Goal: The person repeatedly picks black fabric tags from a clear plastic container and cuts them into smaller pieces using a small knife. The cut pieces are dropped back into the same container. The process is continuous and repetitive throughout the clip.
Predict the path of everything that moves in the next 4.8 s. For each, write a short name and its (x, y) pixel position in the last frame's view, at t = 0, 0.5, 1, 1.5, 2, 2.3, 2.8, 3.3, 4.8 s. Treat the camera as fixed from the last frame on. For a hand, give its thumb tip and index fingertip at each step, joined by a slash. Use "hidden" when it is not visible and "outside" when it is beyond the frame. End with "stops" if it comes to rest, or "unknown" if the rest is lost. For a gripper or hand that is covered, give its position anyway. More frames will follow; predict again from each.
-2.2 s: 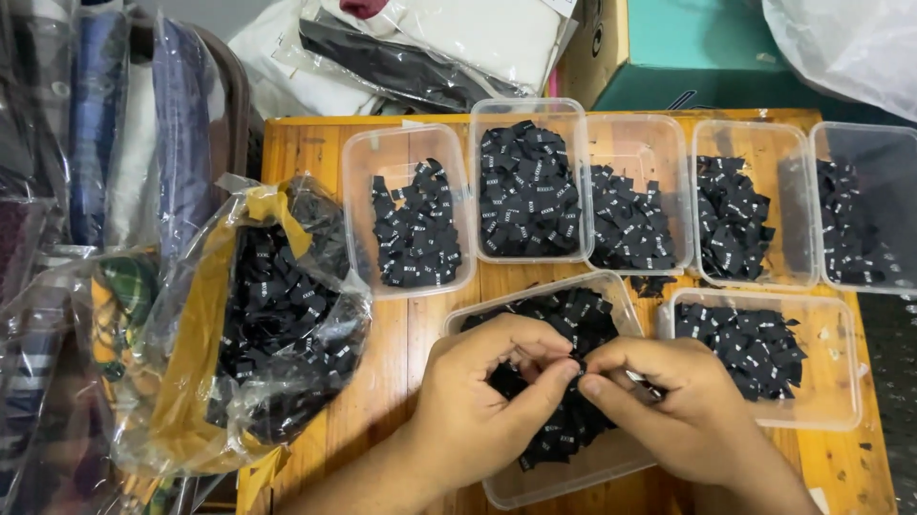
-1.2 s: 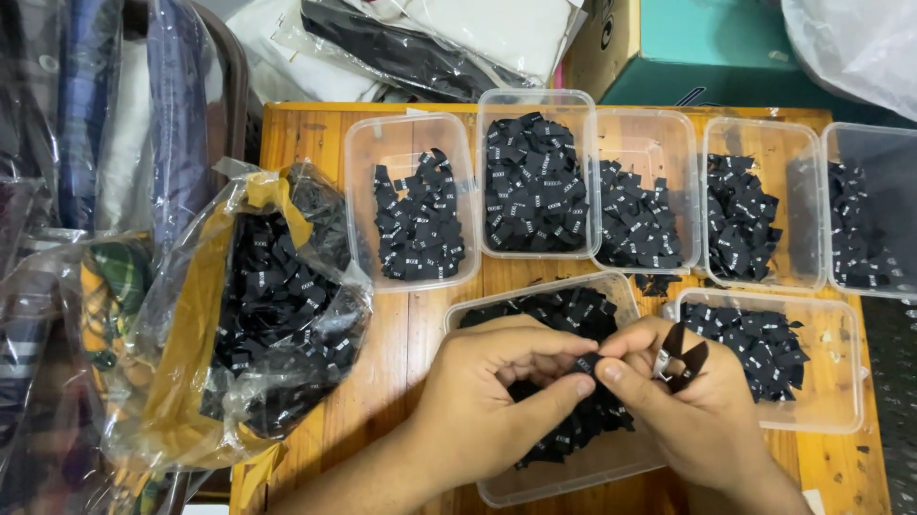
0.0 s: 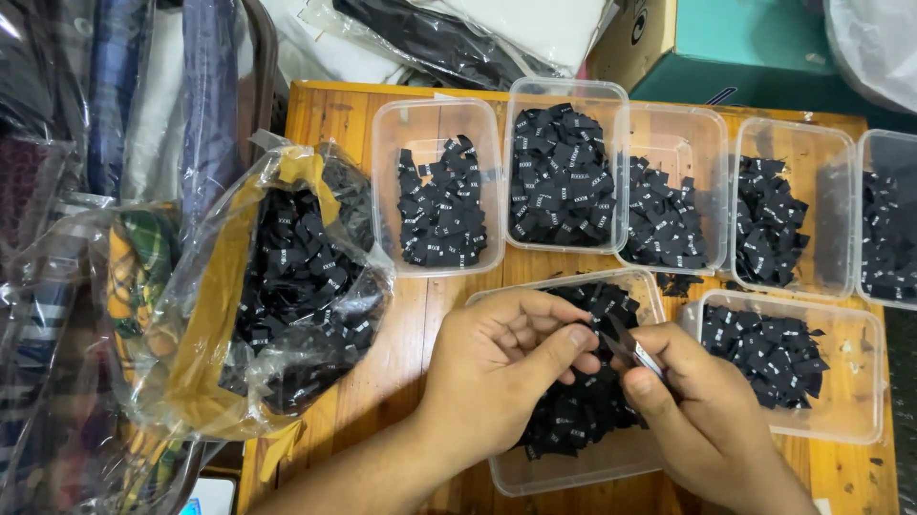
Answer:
black fabric tag: (595, 325) (594, 337) (596, 340) (598, 342) (597, 343) (597, 344) (596, 345) (594, 348) (591, 339)
left hand: (587, 332)/(590, 324) (587, 341)/(593, 340) (591, 344)/(597, 343) (592, 348)/(598, 347) (590, 348)/(596, 347) (588, 350)/(596, 353) (589, 350)/(591, 356) (591, 351)/(590, 362) (578, 340)/(583, 339)
right hand: (635, 374)/(616, 362) (627, 379)/(605, 366) (624, 380)/(606, 377) (626, 377)/(609, 381) (623, 376)/(616, 389) (624, 378)/(618, 390) (620, 378)/(613, 388) (621, 378)/(614, 390) (623, 375)/(609, 382)

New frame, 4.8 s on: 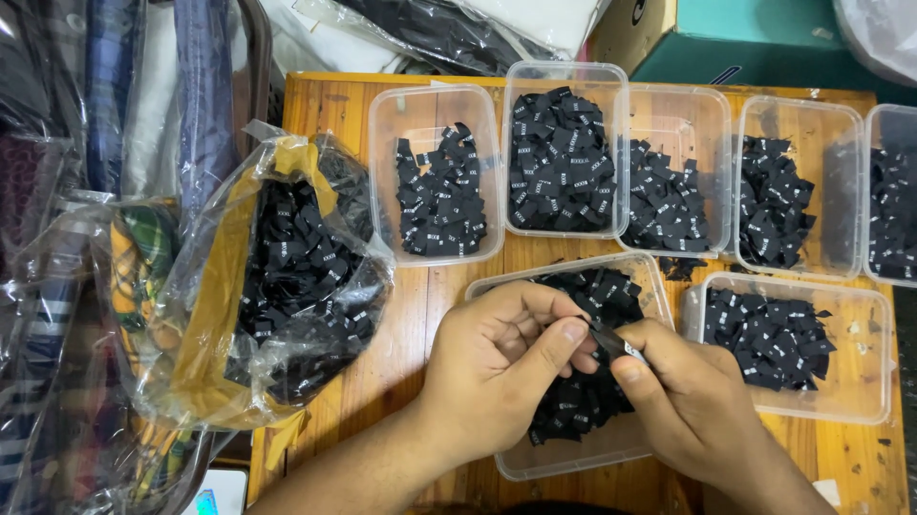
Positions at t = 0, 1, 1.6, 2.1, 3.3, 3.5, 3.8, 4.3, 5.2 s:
small metal thread snips: (625, 346) (628, 347) (627, 347) (629, 349) (708, 351) (705, 353) (694, 341) (667, 353) (674, 354)
black fabric tag: (590, 323) (593, 326) (595, 330) (597, 335) (633, 337) (636, 324) (645, 313) (613, 349) (613, 348)
left hand: (577, 325)/(582, 324) (581, 331)/(586, 326) (588, 336)/(593, 334) (589, 339)/(592, 342) (580, 340)/(618, 327) (564, 365)/(624, 314) (574, 388)/(640, 313) (610, 358)/(630, 320) (602, 355)/(626, 317)
right hand: (625, 360)/(610, 367) (629, 360)/(612, 364) (625, 361)/(613, 367) (630, 361)/(610, 366) (645, 351)/(654, 339) (636, 350)/(654, 340) (642, 356)/(640, 336) (616, 367)/(631, 378) (622, 361)/(625, 355)

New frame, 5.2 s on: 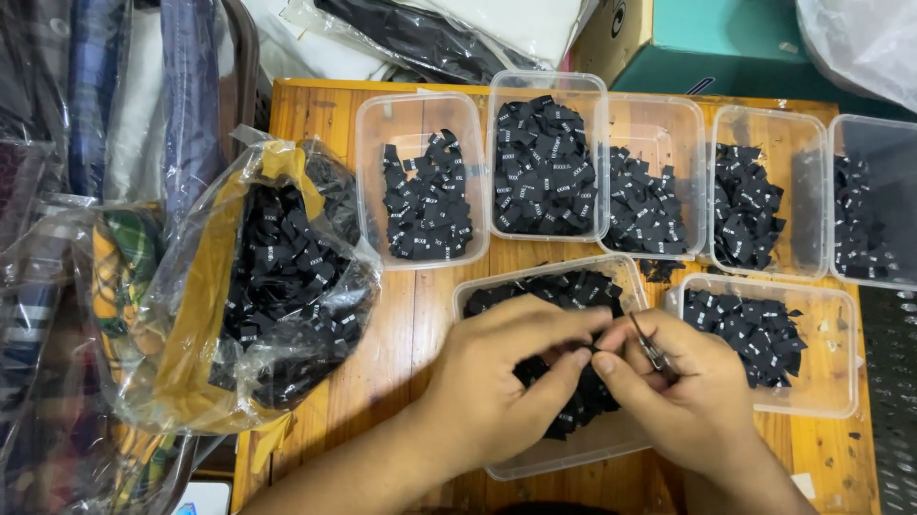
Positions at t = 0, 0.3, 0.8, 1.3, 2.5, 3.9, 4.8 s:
small metal thread snips: (652, 351) (660, 335) (659, 346) (656, 339) (656, 345) (718, 262) (713, 310)
left hand: (582, 350)/(605, 314) (574, 338)/(581, 327) (584, 344)/(598, 338) (589, 349)/(597, 340) (585, 346)/(591, 341) (513, 287)/(534, 283) (481, 357)/(531, 330)
right hand: (603, 358)/(606, 352) (635, 345)/(615, 330) (609, 354)/(609, 349) (607, 353)/(610, 353) (601, 352)/(604, 349) (681, 253)/(668, 234) (677, 302)/(686, 292)

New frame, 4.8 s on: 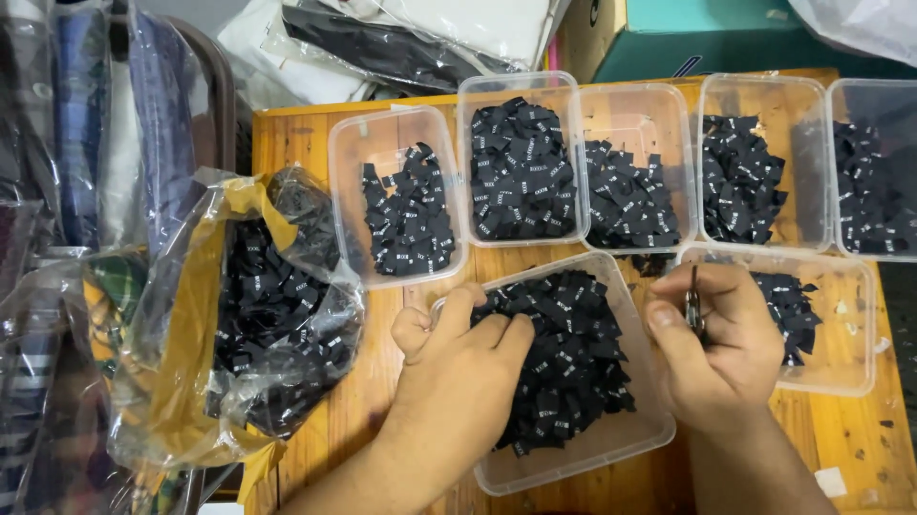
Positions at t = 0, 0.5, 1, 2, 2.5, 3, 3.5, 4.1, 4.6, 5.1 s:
small metal thread snips: (695, 308) (690, 312) (646, 352) (602, 357) (586, 363) (585, 366) stops
black fabric tag: hidden (543, 352) (565, 350) (544, 349) (537, 352) (539, 358) (538, 362) stops
left hand: (463, 372)/(512, 341) (538, 348)/(544, 346) (545, 360)/(548, 362) (540, 355)/(544, 358) (531, 356)/(537, 363) (534, 364)/(540, 371) (533, 365)/(541, 381) (532, 369)/(537, 389) stops
right hand: (657, 302)/(664, 291) (654, 311)/(656, 288) (594, 360)/(592, 334) (615, 371)/(573, 372) (593, 381)/(572, 384) (588, 383)/(572, 388) stops

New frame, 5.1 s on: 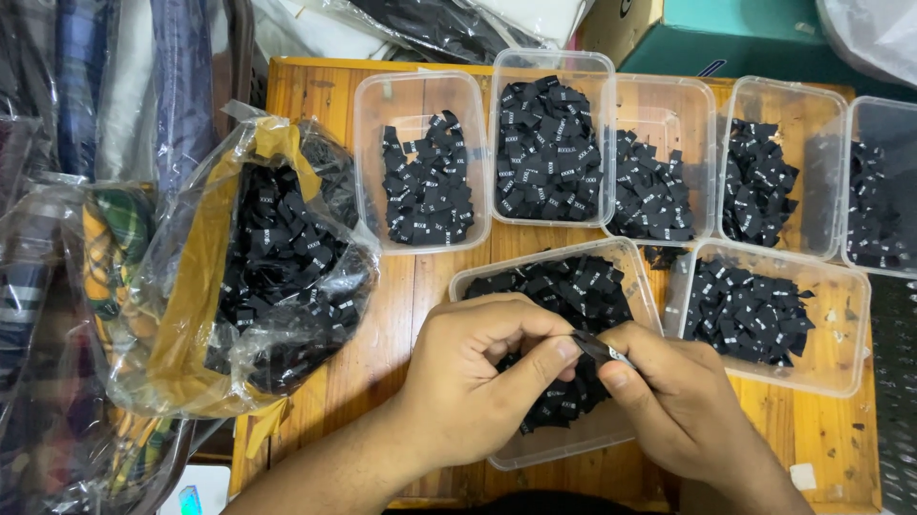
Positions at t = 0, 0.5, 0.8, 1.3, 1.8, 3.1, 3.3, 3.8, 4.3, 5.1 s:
small metal thread snips: (606, 351) (605, 352) (606, 353) (607, 357) (606, 356) (679, 344) (690, 344) (655, 358) stops
black fabric tag: (576, 336) (575, 339) (575, 341) (576, 347) (577, 346) (618, 320) (620, 334) (592, 344) stops
left hand: (575, 337)/(576, 362) (572, 344)/(574, 364) (574, 344)/(574, 364) (575, 354)/(576, 371) (577, 352)/(574, 373) (575, 361)/(627, 330) (588, 366)/(626, 328) (583, 356)/(599, 326) (574, 344)/(586, 327) (582, 363)/(594, 327)
right hand: (609, 363)/(592, 372) (607, 366)/(594, 375) (609, 367)/(596, 376) (607, 371)/(595, 378) (607, 367)/(598, 379) (637, 372)/(623, 349) (638, 359)/(632, 364) (602, 374)/(606, 380) (602, 368)/(605, 371) (603, 371)/(609, 370)

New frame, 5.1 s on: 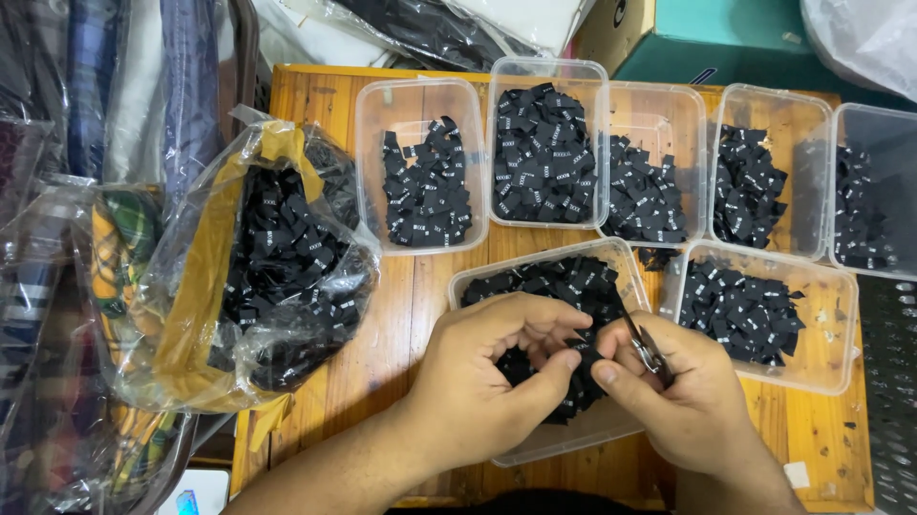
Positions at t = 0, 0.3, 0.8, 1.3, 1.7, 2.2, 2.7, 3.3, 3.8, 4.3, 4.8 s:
small metal thread snips: (645, 349) (643, 351) (640, 354) (635, 351) (631, 346) (628, 351) (629, 356) (628, 359) (627, 362) (628, 364) (636, 346)
black fabric tag: (583, 345) (581, 345) (582, 351) (590, 339) (581, 323) (575, 331) (576, 342) (570, 344) (569, 347) (569, 347) (570, 331)
left hand: (576, 355)/(588, 320) (580, 358)/(588, 318) (580, 359)/(565, 356) (563, 341)/(546, 333) (571, 342)/(576, 317) (569, 338)/(572, 337) (573, 350)/(578, 346) (573, 349)/(576, 348) (572, 349)/(573, 350) (572, 353)/(575, 354) (562, 337)/(572, 331)
right hand: (598, 366)/(604, 366) (595, 368)/(597, 365) (590, 367)/(593, 358) (624, 371)/(609, 331) (628, 366)/(628, 324) (627, 363)/(616, 330) (623, 372)/(619, 332) (617, 374)/(616, 338) (612, 376)/(615, 340) (612, 377)/(616, 341) (630, 354)/(624, 327)

